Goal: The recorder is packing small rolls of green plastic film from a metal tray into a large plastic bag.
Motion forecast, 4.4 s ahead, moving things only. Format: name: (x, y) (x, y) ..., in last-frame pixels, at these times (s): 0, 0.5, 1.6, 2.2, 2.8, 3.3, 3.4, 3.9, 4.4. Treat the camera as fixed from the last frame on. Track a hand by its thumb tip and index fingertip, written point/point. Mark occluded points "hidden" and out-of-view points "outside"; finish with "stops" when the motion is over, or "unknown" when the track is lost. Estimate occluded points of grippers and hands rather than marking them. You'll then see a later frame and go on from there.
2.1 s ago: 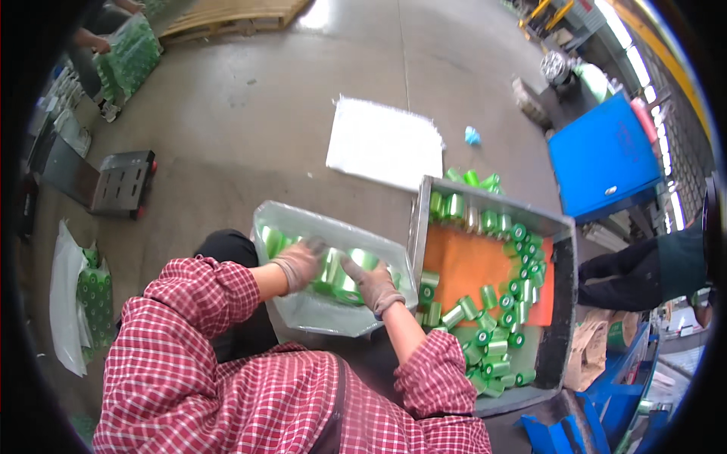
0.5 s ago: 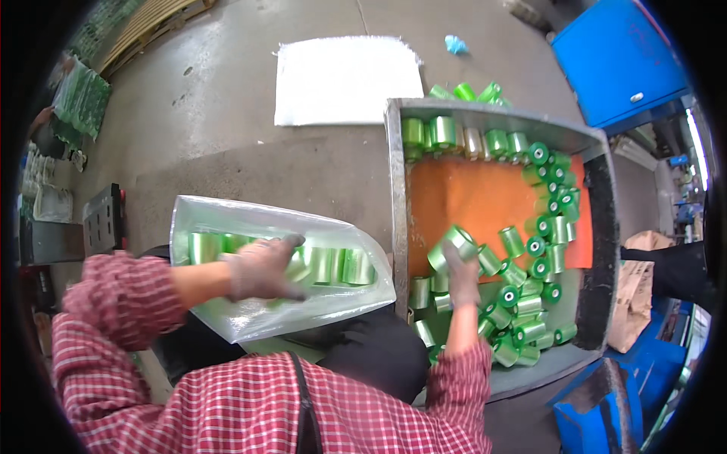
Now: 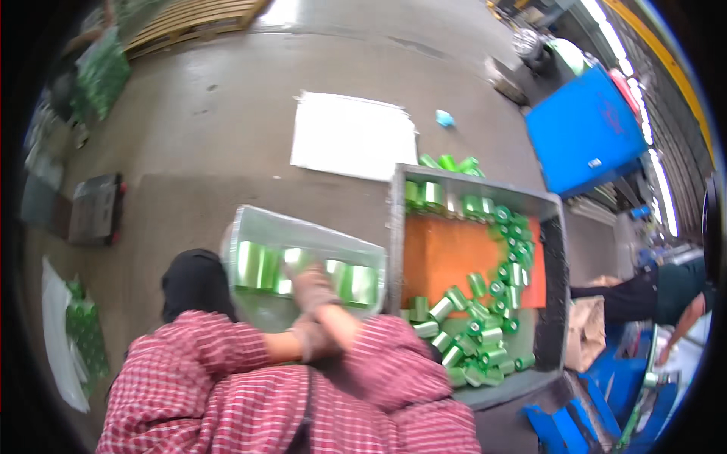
large clear plastic bag: (307, 272) (298, 278) (298, 278) (298, 278) (298, 278) (302, 270) (290, 265) (291, 273) (291, 263)
green film roll: (293, 270) (306, 255) (306, 255) (306, 255) hidden hidden hidden hidden hidden
green film roll: hidden (440, 306) (310, 274) (307, 275) (307, 275) (307, 275) (300, 275) hidden hidden
green film roll: hidden (400, 304) hidden (413, 305) (272, 256) (249, 261) (231, 260) hidden hidden
green film roll: hidden hidden hidden hidden (410, 306) (351, 274) (345, 273) (337, 285) (349, 271)
left hand: (323, 325)/(329, 318) (260, 270)/(275, 256) (295, 227)/(291, 207) (283, 203)/(285, 164) (307, 256)/(283, 228) (253, 239)/(237, 212) (226, 234)/(210, 215) (190, 256)/(190, 243) (225, 256)/(234, 242)
right hand: (275, 276)/(300, 258) (431, 284)/(456, 298) (334, 300)/(330, 243) (403, 300)/(424, 293) (411, 305)/(427, 288) (345, 255)/(371, 241) (360, 250)/(384, 236) (413, 283)/(416, 274) (360, 278)/(367, 256)

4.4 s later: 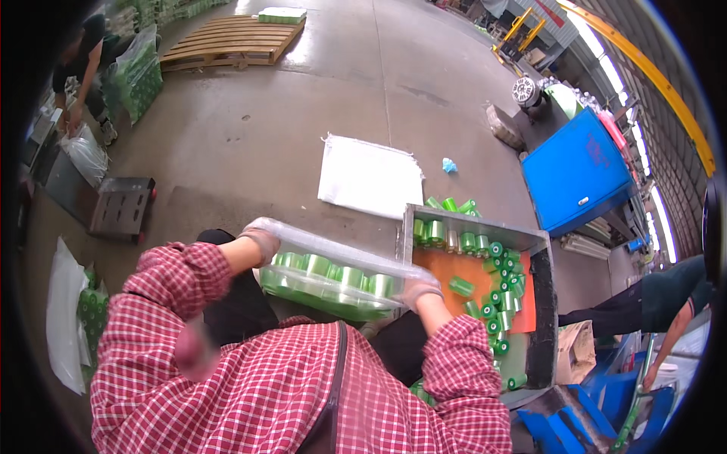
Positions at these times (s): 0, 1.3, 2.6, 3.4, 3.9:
green film roll: hidden hidden (490, 292) (278, 265) (278, 265)
green film roll: hidden hidden hidden (294, 275) (256, 298)
left hand: (284, 263)/(292, 254) (370, 312)/(384, 270) (506, 299)/(496, 273) (305, 336)/(308, 320) (178, 238)/(178, 227)
right hand: (389, 297)/(394, 281) (398, 293)/(398, 284) (399, 363)/(410, 354) (309, 263)/(330, 258) (400, 317)/(421, 306)

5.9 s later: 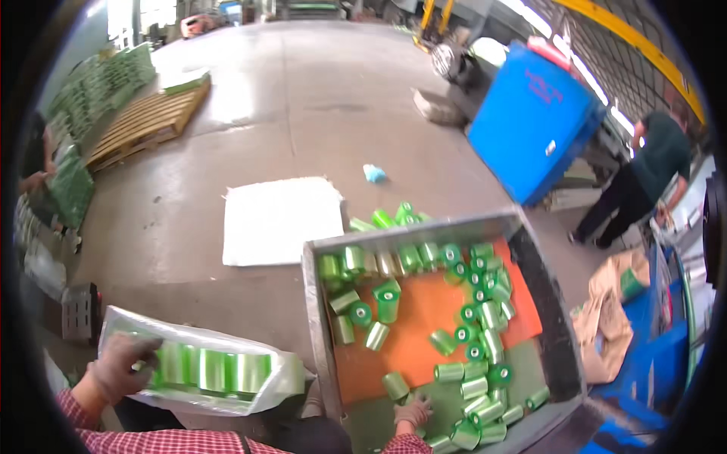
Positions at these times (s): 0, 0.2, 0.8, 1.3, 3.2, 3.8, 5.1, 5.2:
green film roll: hidden (413, 393) (265, 362) hidden hidden hidden hidden hidden
green film roll: hidden hidden hidden hidden (416, 315) (357, 370) (147, 359) (147, 359)
left hand: (149, 367)/(157, 348) (162, 425)/(162, 404) (218, 435)/(227, 422) (115, 374)/(115, 321) (97, 353)/(106, 352) (380, 345)/(369, 308) (128, 362)/(133, 357) (124, 358)/(128, 356)
right hand: (396, 405)/(420, 393) (429, 393)/(426, 385) (241, 337)/(288, 335) (400, 300)/(400, 300) (383, 339)/(388, 334) (397, 352)/(393, 350) (370, 340)/(379, 340) (358, 359)/(370, 357)

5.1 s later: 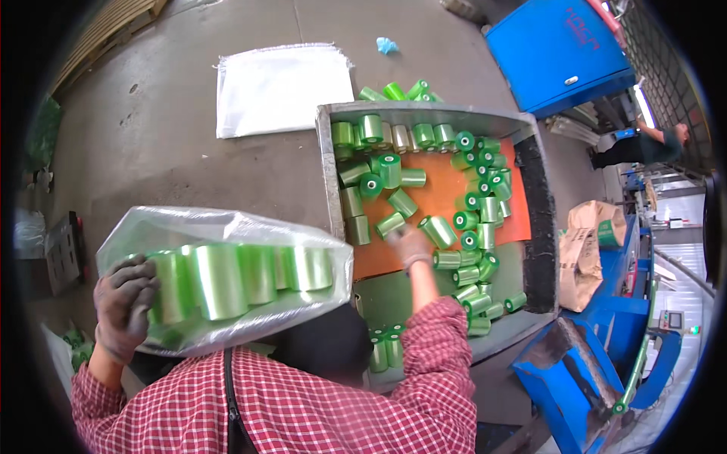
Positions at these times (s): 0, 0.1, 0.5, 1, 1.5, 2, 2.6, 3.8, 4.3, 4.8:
large clear plastic bag: (225, 279) (225, 279) (225, 279) (225, 279) (225, 279) (226, 265) (201, 276) (192, 273) (230, 238) (250, 231)
green film roll: (359, 230) (359, 230) (366, 229) (139, 177) (143, 258) (157, 251) (139, 270) (135, 275) (142, 254) hidden
green film roll: hidden hidden hidden (380, 260) (253, 313) (186, 270) (158, 298) (137, 314) (172, 265) hidden
green film roll: hidden hidden hidden hidden (199, 295) (247, 256) (214, 289) (190, 308) (231, 249) hidden
left hand: (144, 296)/(148, 287) (139, 293)/(143, 289) (311, 202)/(368, 171) (205, 255)/(169, 92) (138, 256)/(122, 236) (132, 249)/(145, 246) (114, 255)/(111, 250) (113, 257)/(110, 253) (111, 230)/(121, 225) (106, 212)/(117, 243)
right hand: (388, 228)/(393, 229) (365, 246)/(375, 244) (372, 247)/(370, 242) (372, 266)/(391, 251) (295, 342)/(299, 221) (350, 249)/(352, 235) (384, 248)/(390, 244) (167, 264)/(173, 238) (358, 230)/(361, 205) (347, 230)/(350, 229)

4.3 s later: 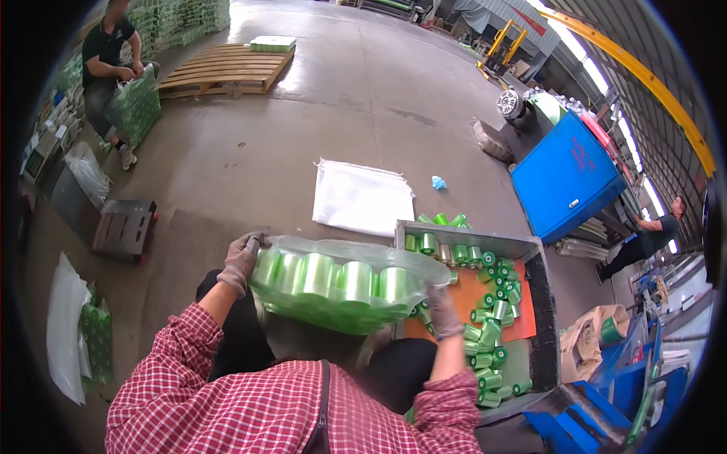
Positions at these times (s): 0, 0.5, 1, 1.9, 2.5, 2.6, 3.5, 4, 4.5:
large clear plastic bag: (341, 284) (329, 297) (305, 298) (116, 192) (97, 187) (97, 187) (100, 190) (101, 199) (101, 190)
green film roll: (318, 276) hidden hidden hidden hidden hidden (69, 172) stops
green film roll: (358, 281) hidden hidden hidden hidden hidden (79, 153) stops
small white paper label: hidden hidden hidden (65, 136) (65, 136) (65, 136) (90, 155) (111, 218) (92, 201)
left hand: (259, 237)/(265, 239) (265, 224)/(267, 247) (267, 266)/(271, 281) (76, 258)/(79, 254) (46, 241)/(48, 234) (46, 238)/(49, 231) (70, 228)/(74, 248) (68, 241)/(72, 261) (59, 248)/(69, 268)
right hand: (422, 297)/(427, 283) (389, 324)/(390, 325) (348, 198)/(352, 198) (148, 131)/(148, 132) (121, 134)/(118, 135) (124, 131)/(119, 132) (98, 153)/(97, 159) (117, 225)/(125, 228) (97, 147)/(103, 148)

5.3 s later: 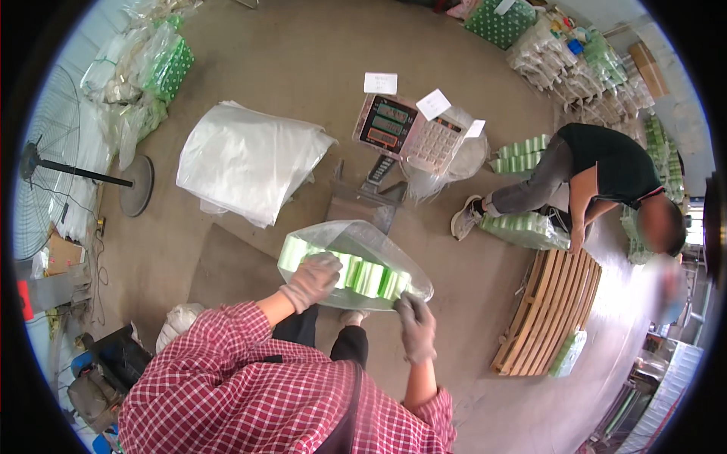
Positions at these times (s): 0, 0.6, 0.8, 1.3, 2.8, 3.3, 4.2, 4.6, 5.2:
large clear plastic bag: (354, 267) (358, 270) (358, 270) (358, 270) (426, 308) (518, 301) (514, 299) (516, 288) (516, 288)
green film roll: (329, 270) (340, 276) (348, 293) hidden hidden hidden hidden hidden hidden
green film roll: (368, 278) (392, 307) (409, 324) hidden hidden hidden hidden hidden hidden
left hand: (337, 283)/(337, 260) (335, 296)/(344, 253) (342, 316)/(358, 272) (346, 387)/(363, 378) (344, 292)/(335, 288) (468, 282)/(466, 283) (485, 284)/(486, 283) (468, 328)/(468, 331) (412, 356)/(412, 354)
right hand: (402, 304)/(403, 295) (375, 320)/(418, 295) (399, 326)/(420, 312) (354, 397)/(361, 396) (456, 303)/(453, 303) (542, 316)/(541, 310) (334, 432)/(328, 429) (359, 428)/(355, 424) (304, 426)/(303, 421)

